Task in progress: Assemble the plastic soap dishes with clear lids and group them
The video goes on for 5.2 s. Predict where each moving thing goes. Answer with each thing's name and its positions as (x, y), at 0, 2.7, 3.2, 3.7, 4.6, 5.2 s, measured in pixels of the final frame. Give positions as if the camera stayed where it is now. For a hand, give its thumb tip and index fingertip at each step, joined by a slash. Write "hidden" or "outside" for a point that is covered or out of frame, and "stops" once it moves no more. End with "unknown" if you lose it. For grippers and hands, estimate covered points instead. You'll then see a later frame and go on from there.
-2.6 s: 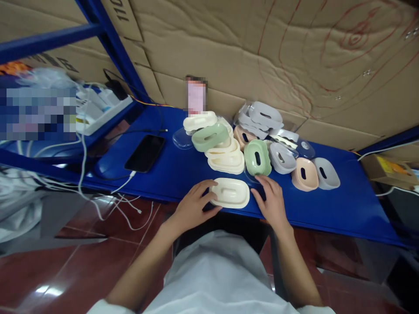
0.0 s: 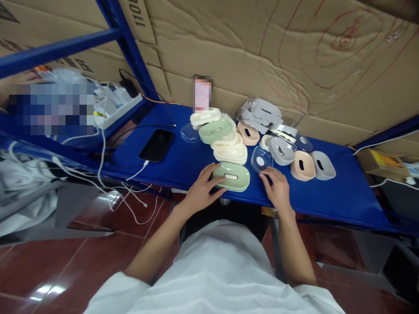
green slotted soap dish: (231, 176) (356, 183) stops
clear lid with sticker: (261, 160) (358, 180) stops
pink slotted soap dish: (302, 166) hidden (254, 184) (239, 181) (234, 175) (243, 177)
grey slotted soap dish: (282, 151) (282, 151) (282, 151) (279, 150) (269, 163) (285, 164)
left hand: (223, 188)/(227, 180) (226, 189)/(229, 181) (226, 190)/(232, 175) (229, 196)/(227, 182) (224, 188)/(225, 176) (212, 142)/(212, 133)

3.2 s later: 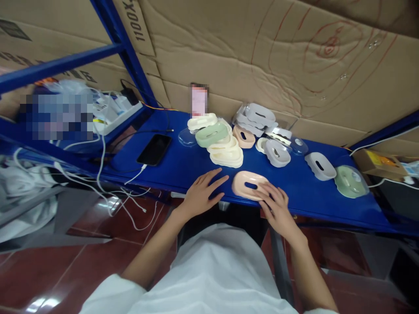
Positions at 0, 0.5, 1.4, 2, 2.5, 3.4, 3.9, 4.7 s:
pink slotted soap dish: (251, 186) (235, 183) (229, 177) (239, 180) (260, 175) (228, 187) (225, 186) (230, 182)
cream oval drip tray: (227, 156) (227, 156) (227, 156) (227, 156) (228, 162) (220, 200) hidden hidden
grey slotted soap dish: (277, 153) (274, 152) (262, 165) (273, 163) stops
left hand: (222, 192)/(228, 177) (225, 198)/(223, 184) (220, 190)/(220, 178) (207, 145)/(207, 137) (221, 170)/(224, 168) (214, 201)/(214, 190) (215, 198)/(218, 190) (222, 195)/(223, 187)
right hand: (265, 204)/(258, 191) (278, 151)/(285, 143) (269, 178)/(264, 171) (240, 193)/(235, 184) (262, 189)/(260, 181) (234, 203)/(231, 194) (232, 201)/(225, 192) (283, 147)/(284, 142)

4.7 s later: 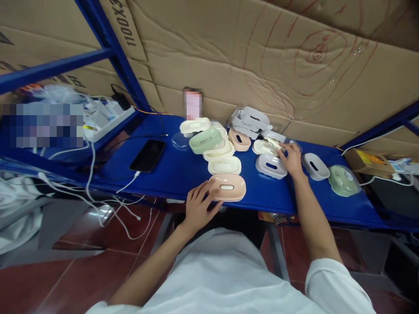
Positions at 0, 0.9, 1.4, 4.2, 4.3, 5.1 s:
green slotted soap dish: (343, 181) (343, 181) (343, 181) (265, 182) (248, 185) (203, 185)
clear lid with sticker: (345, 179) (345, 179) (345, 179) (267, 180) (250, 183) (203, 183)
pink slotted soap dish: (227, 187) (226, 188) (226, 187) (201, 188) (192, 186) (174, 161)
clear lid with sticker: (268, 147) (265, 148) (262, 148) (200, 185) (190, 183) (172, 159)
left hand: (219, 200)/(220, 192) (219, 201)/(219, 192) (219, 201)/(218, 193) (199, 201)/(192, 181) (192, 199)/(184, 179) (182, 168)/(171, 154)
right hand: (277, 150)/(278, 144) (269, 154)/(271, 148) (264, 149)/(266, 144) (262, 200)/(273, 177) (255, 201)/(265, 177) (202, 203)/(206, 179)

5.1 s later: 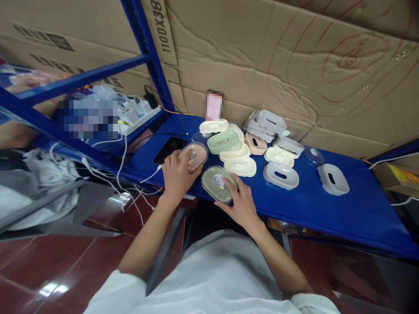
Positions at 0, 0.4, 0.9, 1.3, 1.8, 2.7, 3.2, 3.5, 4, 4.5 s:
green slotted soap dish: (219, 184) (219, 185) (225, 174) (230, 172) (230, 168) (230, 168) (220, 171) (192, 160) (187, 155) (189, 150)
clear lid with sticker: (219, 181) (219, 182) (226, 171) (231, 168) (230, 164) (230, 164) (221, 166) (192, 154) (186, 150) (189, 145)
pink slotted soap dish: (193, 158) (191, 158) (190, 162) (192, 183) (233, 194) (205, 190) (187, 166) (182, 175) (184, 172) (191, 166)
clear lid with sticker: (192, 156) (191, 156) (188, 160) (190, 180) (233, 191) (204, 186) (186, 163) hidden hidden hidden
green slotted soap dish: (223, 141) (223, 141) (223, 141) (223, 141) (223, 141) (223, 141) (223, 141) (223, 141) (227, 147) (262, 165)
left hand: (200, 166)/(191, 151) (200, 165)/(188, 150) (195, 171)/(184, 155) (193, 195)/(192, 174) (230, 211)/(232, 183) (199, 204)/(197, 188) (190, 177)/(178, 163) (187, 181)/(167, 158) (189, 173)/(172, 156) (204, 178)/(194, 165)
right hand: (216, 201)/(222, 178) (217, 201)/(223, 180) (227, 193)/(220, 178) (238, 186)/(226, 176) (241, 209)/(240, 186) (239, 194)/(239, 172) (227, 183)/(227, 169) (205, 169)/(199, 153) (227, 159)/(223, 148) (259, 177)/(260, 165)

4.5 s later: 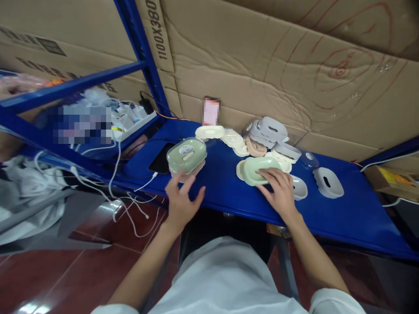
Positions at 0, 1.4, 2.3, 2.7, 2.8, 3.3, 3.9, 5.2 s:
green slotted soap dish: (261, 170) (237, 190) (241, 196) (239, 196) stops
cream oval drip tray: (243, 170) (240, 208) hidden hidden hidden hidden hidden hidden
clear lid with sticker: hidden (256, 133) (256, 133) (252, 133) (252, 133) (253, 179) (238, 192) (237, 191)
grey slotted soap dish: (272, 129) (272, 129) (272, 129) (281, 129) (284, 130) (287, 154) stops
left hand: (203, 185)/(193, 172) (222, 204)/(229, 193) (232, 212)/(237, 202) (229, 210)/(234, 201) (229, 211)/(233, 201) (228, 209)/(229, 190) stops
right hand: (258, 182)/(259, 171) (250, 216)/(250, 200) (253, 207)/(247, 196) (250, 138)/(249, 122) (251, 137)/(250, 124) (256, 187)/(261, 167) (245, 210)/(244, 190) (209, 152)/(203, 141)

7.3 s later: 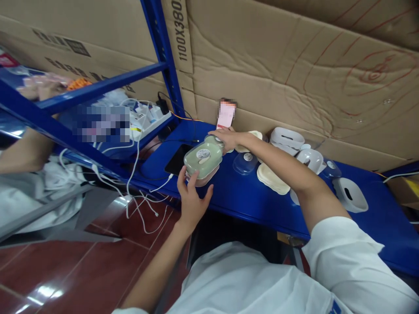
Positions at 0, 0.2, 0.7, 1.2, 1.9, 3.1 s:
grey slotted soap dish: (295, 196) (295, 196) (295, 196) (295, 196) (308, 193) (239, 205)
cream oval drip tray: (253, 138) (253, 138) (251, 147) (252, 201) (252, 204) hidden
clear lid with sticker: (245, 163) (245, 163) (245, 163) (245, 163) (245, 163) (252, 177)
left hand: (211, 186)/(199, 171) (210, 186)/(198, 171) (240, 197)/(247, 185) (232, 208)/(235, 203) (231, 210)/(236, 200) (226, 218)/(226, 208)
right hand: (223, 154)/(208, 134) (229, 151)/(209, 134) (254, 157)/(251, 154) (259, 201)/(249, 195) (304, 212)/(303, 203) (248, 188)/(245, 186)

